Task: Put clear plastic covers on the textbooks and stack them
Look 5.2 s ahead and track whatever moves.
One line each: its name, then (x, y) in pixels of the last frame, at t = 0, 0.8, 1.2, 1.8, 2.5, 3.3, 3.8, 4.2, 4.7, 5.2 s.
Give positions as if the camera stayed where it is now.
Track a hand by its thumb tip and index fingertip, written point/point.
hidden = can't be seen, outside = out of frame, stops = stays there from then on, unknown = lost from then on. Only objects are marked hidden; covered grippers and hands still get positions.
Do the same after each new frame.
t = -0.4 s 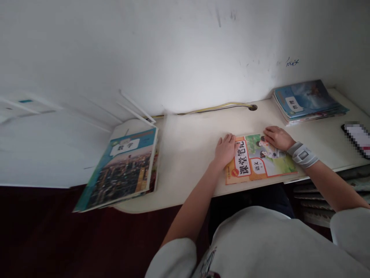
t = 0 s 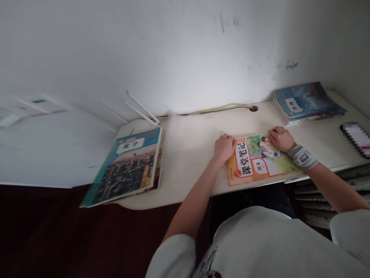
orange and green textbook in a clear cover: (260, 158) (258, 160) (257, 159) (257, 158) (255, 157) (313, 80) (308, 99) (294, 122) (272, 156) (268, 157)
left hand: (237, 141)/(234, 140) (226, 161)/(224, 159) (221, 171)/(223, 169) (236, 159)/(233, 156) (219, 149)/(219, 152) (235, 149)/(238, 145) (225, 177)/(225, 169) (228, 174)/(230, 169) (236, 140)/(227, 133) (243, 138)/(239, 129)
right hand: (269, 136)/(268, 133) (271, 138)/(272, 128) (282, 160)/(281, 147) (281, 158)/(282, 145) (294, 137)/(287, 142) (328, 95)/(316, 92) (333, 80)/(328, 78) unknown

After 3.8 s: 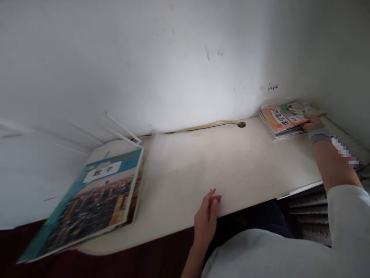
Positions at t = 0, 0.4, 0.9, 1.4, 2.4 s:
orange and green textbook in a clear cover: (291, 115) (280, 137) (263, 174) (258, 175) (260, 178)
left hand: (214, 202)/(215, 192) (218, 198)/(220, 191) (225, 160)/(216, 152) (232, 157)/(228, 147) (258, 163)/(254, 153)

